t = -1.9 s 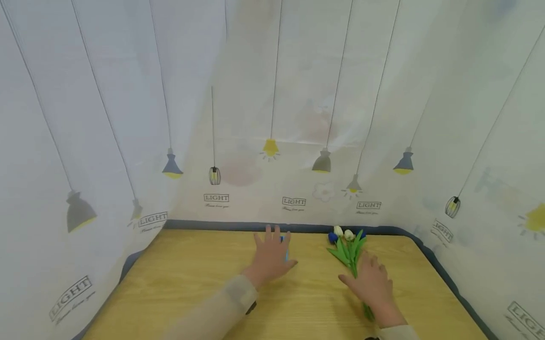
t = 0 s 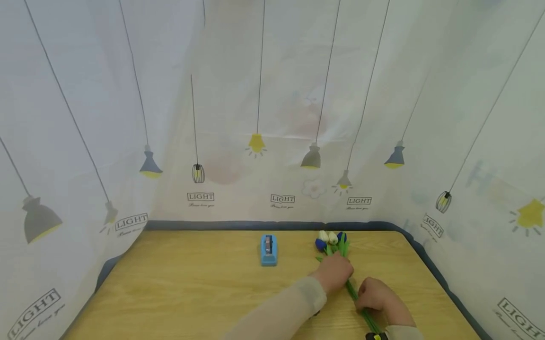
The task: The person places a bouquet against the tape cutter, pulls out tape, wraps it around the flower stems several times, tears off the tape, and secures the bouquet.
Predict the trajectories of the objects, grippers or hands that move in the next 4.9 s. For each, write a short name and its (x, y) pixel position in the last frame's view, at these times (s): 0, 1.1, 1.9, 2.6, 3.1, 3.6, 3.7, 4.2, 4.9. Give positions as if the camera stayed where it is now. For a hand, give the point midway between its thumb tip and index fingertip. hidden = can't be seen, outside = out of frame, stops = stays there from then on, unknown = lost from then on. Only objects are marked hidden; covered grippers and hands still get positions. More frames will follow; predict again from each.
bouquet of blue and white tulips: (338, 261) (326, 259) (276, 265) (237, 270) (234, 273) (238, 280) stops
left hand: (342, 269) (339, 272) (299, 271) (262, 270) (255, 274) (260, 254) (260, 244) stops
right hand: (359, 298) (354, 293) (316, 282) (279, 278) (277, 281) (276, 277) (274, 274) (279, 261) (271, 247)

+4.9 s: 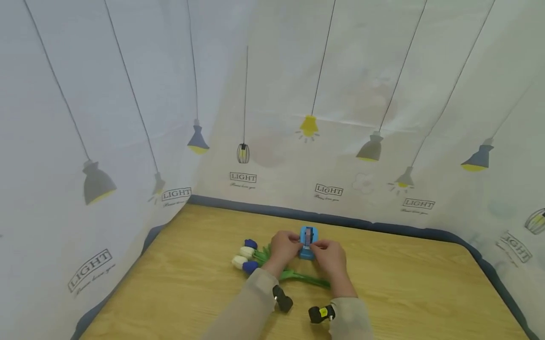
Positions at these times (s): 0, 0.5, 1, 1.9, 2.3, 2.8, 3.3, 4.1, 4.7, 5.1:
right hand: (312, 241) (308, 242) (309, 241) (310, 244) (309, 244) (306, 247) (309, 246) (309, 252) (308, 263) (309, 270)

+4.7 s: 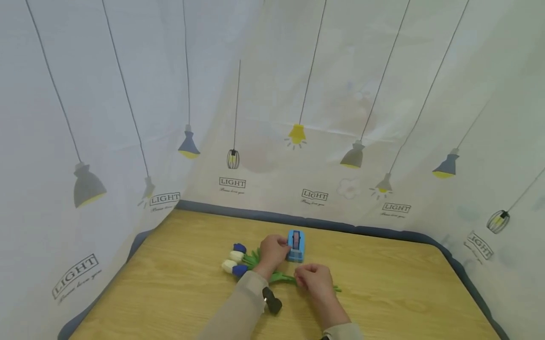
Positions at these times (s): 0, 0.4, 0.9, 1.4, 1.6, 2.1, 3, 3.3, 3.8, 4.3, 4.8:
right hand: (296, 264) (297, 271) (292, 281) (299, 260) (294, 258) (294, 258) (296, 265) stops

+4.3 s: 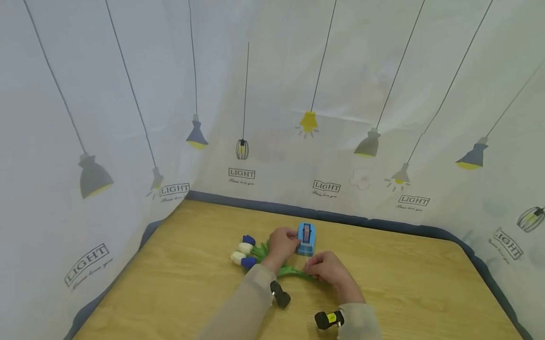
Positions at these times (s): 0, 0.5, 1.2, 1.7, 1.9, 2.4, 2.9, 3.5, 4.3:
bouquet of blue and white tulips: (276, 264) (276, 264) (276, 264) (276, 264) (275, 261) (275, 261) (275, 260) (274, 258) (278, 233)
left hand: (299, 234) (298, 231) (298, 232) (298, 231) (298, 230) (297, 229) (296, 227) (295, 220) (307, 254)
right hand: (304, 264) (302, 261) (304, 265) (312, 268) (312, 267) (313, 269) (312, 266) (307, 263) (310, 248)

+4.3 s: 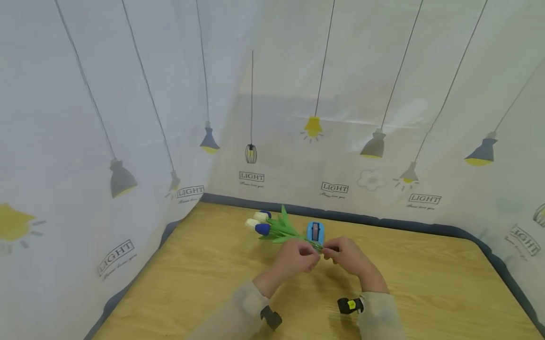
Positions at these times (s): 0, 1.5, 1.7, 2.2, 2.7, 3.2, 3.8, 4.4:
left hand: (317, 253) (305, 231) stops

